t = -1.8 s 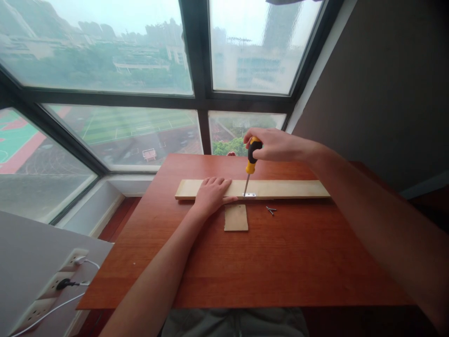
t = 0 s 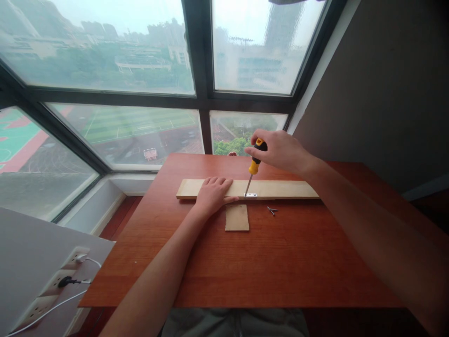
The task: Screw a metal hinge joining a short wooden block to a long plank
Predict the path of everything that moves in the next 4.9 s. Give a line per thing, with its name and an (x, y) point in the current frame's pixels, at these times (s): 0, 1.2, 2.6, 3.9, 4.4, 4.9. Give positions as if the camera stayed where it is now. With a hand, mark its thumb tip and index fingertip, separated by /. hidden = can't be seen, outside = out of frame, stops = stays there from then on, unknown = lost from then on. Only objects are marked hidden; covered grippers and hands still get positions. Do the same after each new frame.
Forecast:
yellow and black screwdriver: (255, 166) (256, 165) (256, 167) (254, 167) (256, 166) (264, 149)
right hand: (248, 150)/(253, 147) (260, 156)/(252, 147) (269, 155)/(271, 156) (252, 155)/(252, 153) (253, 153)/(257, 146) (266, 141)/(266, 136)

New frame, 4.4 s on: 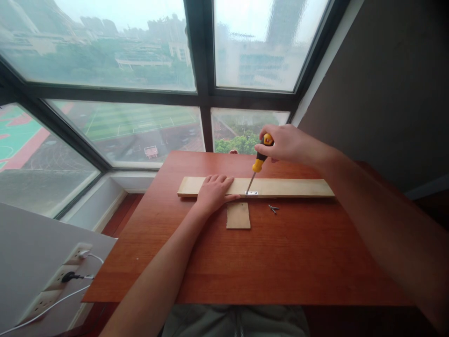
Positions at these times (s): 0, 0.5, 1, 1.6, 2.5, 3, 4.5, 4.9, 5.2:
yellow and black screwdriver: (258, 164) (266, 147) (272, 165) (273, 165) (267, 166) stops
right hand: (255, 151)/(259, 143) (268, 138)/(269, 133) (277, 150)/(277, 149) (274, 149)/(280, 148) (264, 147)/(272, 148) (267, 149)/(267, 149) (269, 155)/(265, 148) (269, 155)/(263, 147) (265, 150)/(265, 145)

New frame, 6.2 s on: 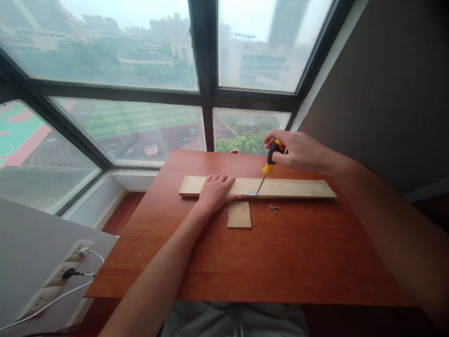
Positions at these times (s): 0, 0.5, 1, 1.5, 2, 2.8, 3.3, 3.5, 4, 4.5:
right hand: (272, 155)/(265, 147) (269, 158)/(262, 148) (270, 153)/(268, 148) (269, 151)/(270, 148) (269, 153)/(270, 149) (274, 155)/(270, 152) (277, 156)/(267, 150) (269, 149)/(272, 150) (270, 149)/(272, 149) (281, 156)/(272, 154)

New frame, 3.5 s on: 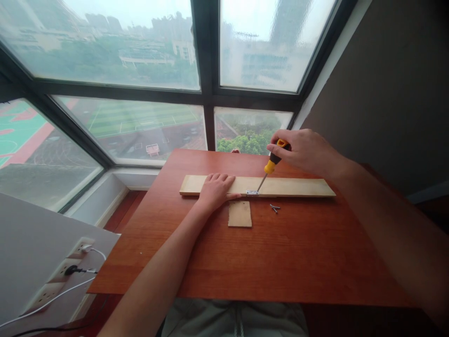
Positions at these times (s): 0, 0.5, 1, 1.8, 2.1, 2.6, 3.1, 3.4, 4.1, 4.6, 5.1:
yellow and black screwdriver: (271, 165) (272, 166) (269, 165) (265, 165) (264, 167) (260, 168) stops
right hand: (270, 148)/(273, 149) (271, 148)/(273, 149) (282, 156)/(273, 153) (281, 156)/(273, 155) (278, 156)/(272, 157) (267, 161)/(260, 155) (260, 151)/(266, 152) (260, 150)/(264, 152) (259, 159)/(256, 154) (257, 155)/(258, 155) (257, 151)/(259, 154)

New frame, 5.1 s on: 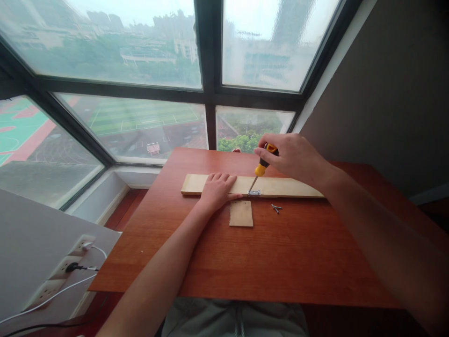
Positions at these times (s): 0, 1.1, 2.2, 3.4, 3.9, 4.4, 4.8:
yellow and black screwdriver: (261, 168) (260, 168) (261, 168) (260, 166) (266, 165) (275, 166) (274, 168)
right hand: (259, 150)/(262, 154) (261, 158)/(255, 147) (261, 153)/(258, 149) (259, 151)/(257, 142) (274, 157)/(269, 149) (283, 157)/(279, 151) (274, 150)/(278, 152)

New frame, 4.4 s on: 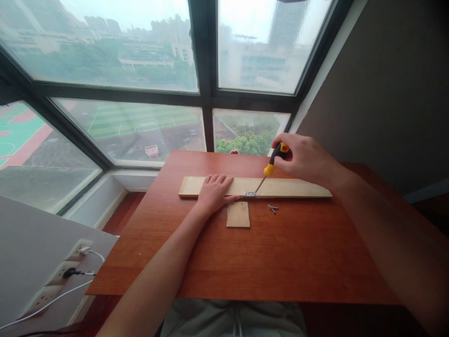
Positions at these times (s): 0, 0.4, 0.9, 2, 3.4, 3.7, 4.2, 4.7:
right hand: (277, 159)/(274, 152) (269, 152)/(273, 154) (267, 156)/(264, 150) (267, 159)/(264, 152) (261, 149)/(257, 141) (263, 150)/(268, 145) (266, 149)/(268, 146) (269, 151)/(270, 148)

